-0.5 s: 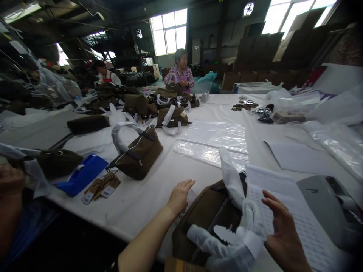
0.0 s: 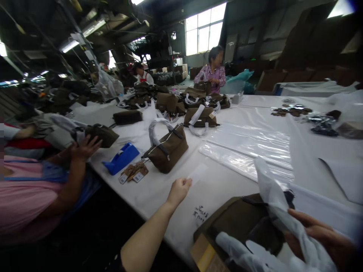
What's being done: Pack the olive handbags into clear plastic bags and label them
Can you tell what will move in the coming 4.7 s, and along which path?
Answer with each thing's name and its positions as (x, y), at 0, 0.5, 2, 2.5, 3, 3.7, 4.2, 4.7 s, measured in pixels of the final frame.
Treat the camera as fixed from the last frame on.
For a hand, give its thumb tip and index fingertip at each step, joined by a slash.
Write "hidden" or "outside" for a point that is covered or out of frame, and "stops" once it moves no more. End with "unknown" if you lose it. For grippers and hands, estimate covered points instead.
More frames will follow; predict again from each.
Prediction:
olive handbag with wrapped handles: (248, 242) (249, 244) (299, 251) (278, 271) outside (249, 234) (247, 248) (247, 213)
left hand: (191, 179)/(188, 188) (151, 222)/(150, 210) (187, 233)/(182, 214) (183, 217)/(202, 221) (207, 213)/(213, 208) (222, 211)/(211, 187) (218, 233)/(212, 202) (230, 210)/(222, 189)

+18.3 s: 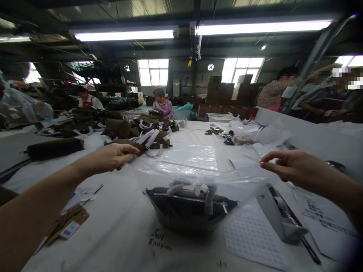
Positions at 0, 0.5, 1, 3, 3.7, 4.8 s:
olive handbag with wrapped handles: (190, 210) (209, 194) (185, 203) (185, 199) (188, 192) (188, 192)
clear plastic bag: (190, 198) (215, 182) (187, 192) (190, 198) (196, 187) (196, 187)
sheet of small labels: (252, 234) (252, 234) (252, 234) (252, 234) (245, 219) hidden
right hand: (263, 164)/(265, 166) (271, 166)/(270, 168) (250, 199)/(241, 184) (229, 255)/(221, 230) (257, 231)/(253, 226) (237, 202)/(234, 203)

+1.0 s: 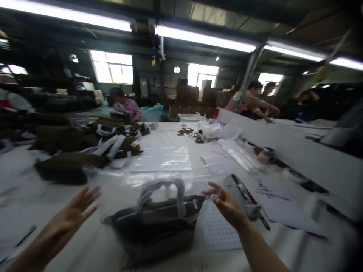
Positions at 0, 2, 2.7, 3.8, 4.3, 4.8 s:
olive handbag with wrapped handles: (156, 227) (157, 218) (160, 207) stops
clear plastic bag: (156, 214) (162, 216) (168, 200) stops
sheet of small labels: (218, 227) (218, 227) (216, 214) hidden hidden (215, 208)
left hand: (89, 205)/(102, 186) (178, 242)/(183, 226) (200, 195)/(197, 197) unknown
right hand: (218, 201)/(210, 185) (207, 261)/(197, 237) (226, 222)/(223, 219) (208, 200)/(206, 202) stops

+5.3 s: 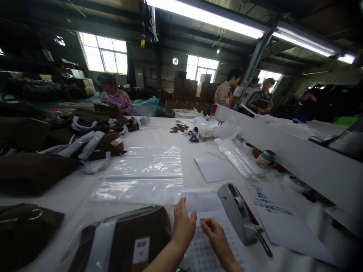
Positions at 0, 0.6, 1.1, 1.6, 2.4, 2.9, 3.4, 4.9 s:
olive handbag with wrapped handles: (122, 242) outside outside outside (110, 263) (125, 261) outside (112, 263)
clear plastic bag: (122, 242) outside outside outside outside (111, 262) outside outside
sheet of small labels: (209, 227) (178, 235) stops
small white sticker: (201, 221) (156, 223) (81, 247) (89, 236) (86, 245) stops
left hand: (191, 213)/(185, 201) outside outside/(87, 266) outside/(78, 258) unknown
right hand: (202, 223)/(201, 228) (151, 225)/(158, 228) (77, 250)/(81, 252) (89, 238)/(90, 245) outside (108, 201)/(121, 201) unknown

